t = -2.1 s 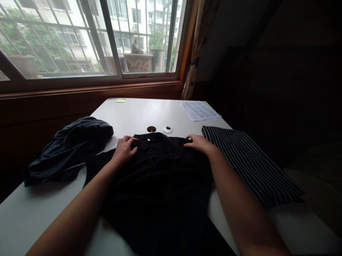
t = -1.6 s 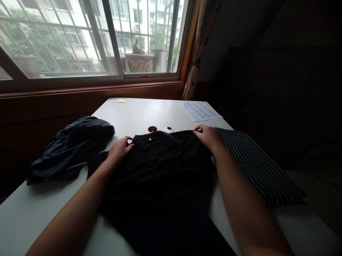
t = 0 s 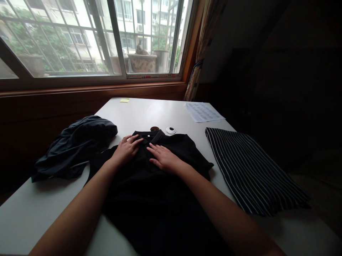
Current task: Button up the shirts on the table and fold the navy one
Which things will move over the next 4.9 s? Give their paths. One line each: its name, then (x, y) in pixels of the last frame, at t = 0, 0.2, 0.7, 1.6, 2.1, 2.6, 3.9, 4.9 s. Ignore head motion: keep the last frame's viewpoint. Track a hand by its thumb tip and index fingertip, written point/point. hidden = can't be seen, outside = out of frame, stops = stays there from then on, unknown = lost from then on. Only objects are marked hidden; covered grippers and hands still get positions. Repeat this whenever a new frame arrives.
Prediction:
black collared shirt: (158, 192) (158, 191) (158, 191) (151, 182) (146, 174) (173, 149) (168, 159) hidden
left hand: (138, 147)/(143, 140) (138, 147)/(143, 138) (139, 147)/(146, 140) (148, 134)/(146, 134) (134, 102)/(129, 106) unknown
right hand: (151, 160)/(147, 148) (152, 160)/(148, 146) (154, 158)/(149, 150) (174, 192)/(173, 168) (194, 207)/(186, 186) (233, 146)/(224, 142) (173, 154)/(172, 144) (178, 154)/(169, 153)

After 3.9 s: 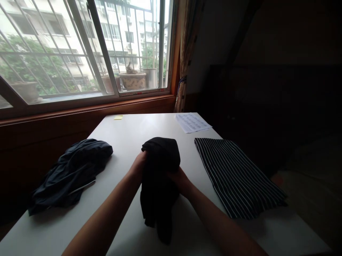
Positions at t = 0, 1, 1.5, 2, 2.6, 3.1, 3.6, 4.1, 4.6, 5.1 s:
black collared shirt: (160, 178) hidden hidden (69, 168) (70, 168) (67, 173) (68, 170) (62, 173) stops
right hand: (164, 172)/(163, 161) (168, 172)/(160, 171) (163, 179)/(158, 178) (162, 181)/(158, 180) (163, 181)/(158, 181) (162, 182)/(158, 181) (163, 182)/(158, 181) (198, 161)/(198, 153) (221, 181)/(219, 180) (227, 167)/(227, 170)

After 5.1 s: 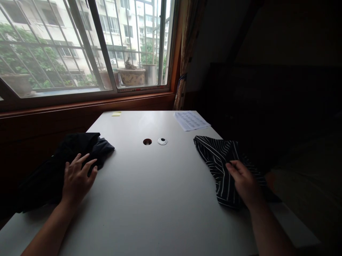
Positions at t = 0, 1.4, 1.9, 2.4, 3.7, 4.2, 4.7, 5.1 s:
black shirt with white stripes: (229, 171) (177, 146) (180, 173) (171, 191) (173, 184) (173, 188) (167, 190) (167, 200)
left hand: (96, 169)/(99, 159) (108, 117)/(109, 119) (136, 175)/(134, 177) (127, 178)/(129, 171) (114, 158)/(114, 153) (121, 203)/(125, 204) unknown
right hand: (227, 164)/(226, 167) (238, 128)/(228, 128) (238, 182)/(236, 182) (204, 171)/(201, 168) (185, 163)/(182, 159) (174, 156)/(169, 148) (172, 173)/(166, 169) (159, 187)/(153, 183)

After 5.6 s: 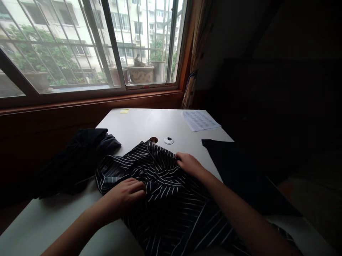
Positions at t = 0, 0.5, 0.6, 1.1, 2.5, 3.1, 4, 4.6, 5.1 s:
black shirt with white stripes: (171, 203) (182, 175) (180, 175) (183, 178) (162, 188) (162, 189) (163, 190) stops
left hand: (138, 195)/(143, 200) (100, 143)/(101, 140) (107, 143)/(109, 137) (172, 199)/(180, 181) (124, 192)/(127, 187) (158, 169)/(160, 170) (166, 174)/(168, 174) stops
right hand: (178, 161)/(176, 160) (215, 141)/(216, 137) (214, 141)/(215, 137) (191, 164)/(188, 160) (200, 162)/(196, 149) (187, 176)/(178, 176) (173, 178)/(171, 171) (173, 173)/(171, 172) (173, 174)/(171, 173)

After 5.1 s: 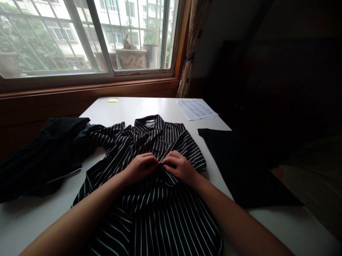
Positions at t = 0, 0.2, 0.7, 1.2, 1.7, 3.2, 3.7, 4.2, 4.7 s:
left hand: (157, 165)/(158, 166) (159, 167)/(159, 167) (158, 166)/(159, 167) (157, 168)/(159, 168) (156, 163)/(156, 164) (148, 150)/(148, 151) (153, 164)/(156, 166) (147, 149)/(150, 150) (152, 159)/(157, 158)
right hand: (164, 167)/(162, 165) (163, 167)/(162, 166) (164, 168)/(161, 167) (165, 165)/(162, 164) (164, 166)/(159, 167) (171, 177)/(169, 176) (167, 172)/(163, 171) (255, 137)/(250, 136) unknown

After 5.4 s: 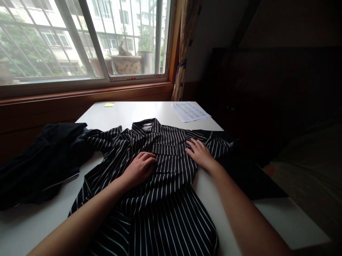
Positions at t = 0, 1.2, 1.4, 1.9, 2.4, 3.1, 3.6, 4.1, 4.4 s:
left hand: (153, 167)/(158, 163) (126, 164)/(129, 155) (120, 181)/(125, 168) (110, 163)/(114, 160) (107, 145)/(106, 139) (127, 163)/(129, 163) (124, 165)/(127, 164) (128, 167)/(129, 164) (127, 167)/(127, 167)
right hand: (187, 149)/(187, 142) (198, 148)/(190, 142) (204, 148)/(193, 142) (177, 143)/(173, 143) (132, 165)/(128, 166) (133, 159)/(134, 153) (134, 161)/(134, 160) (132, 163)/(132, 163) (131, 166)/(134, 160)

